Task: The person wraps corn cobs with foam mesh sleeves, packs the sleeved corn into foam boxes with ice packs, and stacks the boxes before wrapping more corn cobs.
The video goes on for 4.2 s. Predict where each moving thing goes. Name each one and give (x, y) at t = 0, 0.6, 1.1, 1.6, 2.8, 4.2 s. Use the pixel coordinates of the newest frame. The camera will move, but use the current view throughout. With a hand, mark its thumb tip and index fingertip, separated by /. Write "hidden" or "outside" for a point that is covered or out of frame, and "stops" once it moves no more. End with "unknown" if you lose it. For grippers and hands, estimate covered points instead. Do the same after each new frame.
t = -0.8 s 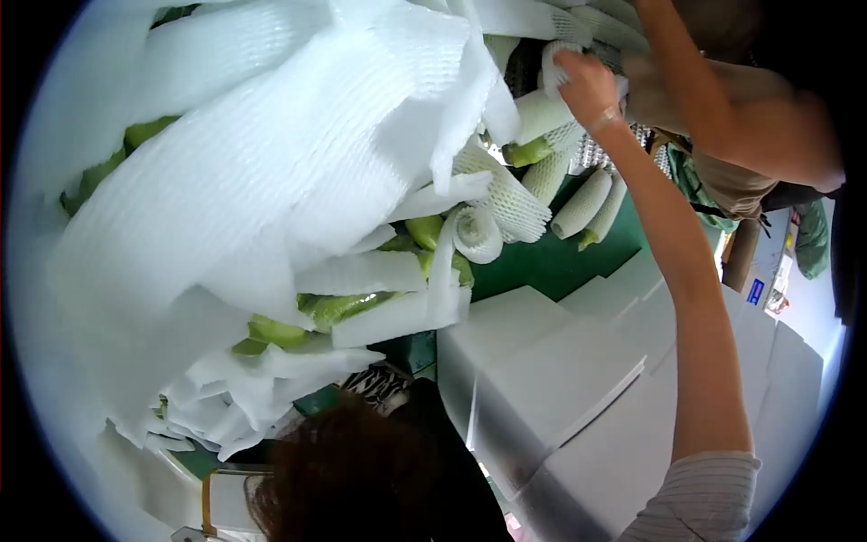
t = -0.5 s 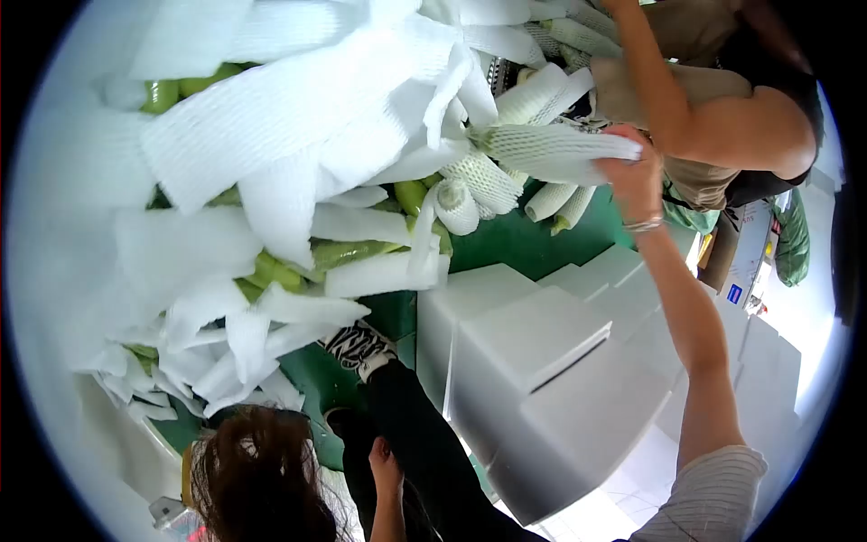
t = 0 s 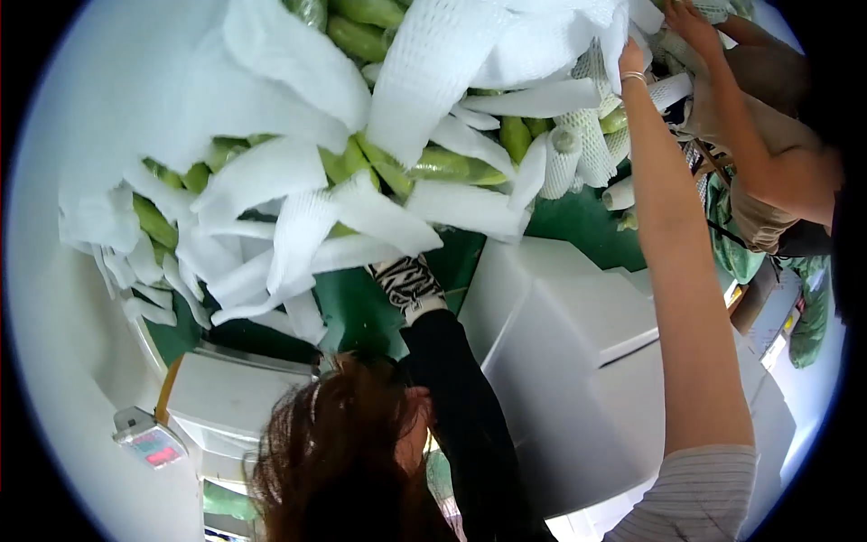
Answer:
corn cob in foam mesh sleeve: hidden (384, 394) (423, 295) (632, 117) hidden hidden
plastic-wrapped green corn cob: hidden hidden hidden hidden (340, 301) (314, 284)
white foam mesh sleeve: (387, 218) (387, 218) (387, 218) (387, 218) (381, 275) (405, 281)
bunch of white foam sleeves: (291, 230) (291, 230) (291, 230) (291, 230) (291, 230) (203, 234)
left hand: (422, 403)/(423, 394) (332, 410)/(384, 371) (411, 351)/(418, 349) (321, 329)/(283, 336) (227, 350)/(203, 331) (190, 293)/(178, 278)
right hand: (604, 30)/(625, 34) (386, 358)/(373, 337) (492, 282)/(413, 263) (585, 138)/(621, 142) (351, 259)/(359, 234) (330, 295)/(330, 264)

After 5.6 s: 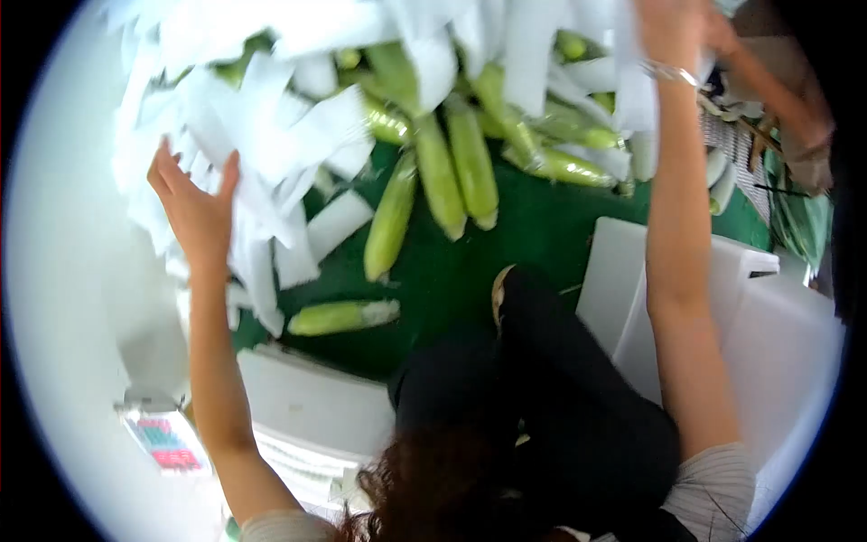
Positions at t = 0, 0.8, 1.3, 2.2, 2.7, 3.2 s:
plastic-wrapped green corn cob: (339, 317) (381, 170) (374, 181) stops
white foam mesh sleeve: hidden (534, 260) (533, 220) (567, 237) (563, 228) (559, 226)
left hand: (240, 171)/(191, 156) (366, 202)/(358, 164) (514, 174)/(519, 157) (567, 172)/(562, 166) (563, 175)/(555, 171) (557, 179)/(550, 176)
right hand: outside (559, 212)/(566, 208) (595, 169)/(582, 165) (585, 165)/(566, 162) (570, 167)/(554, 162) (569, 167)/(555, 166)

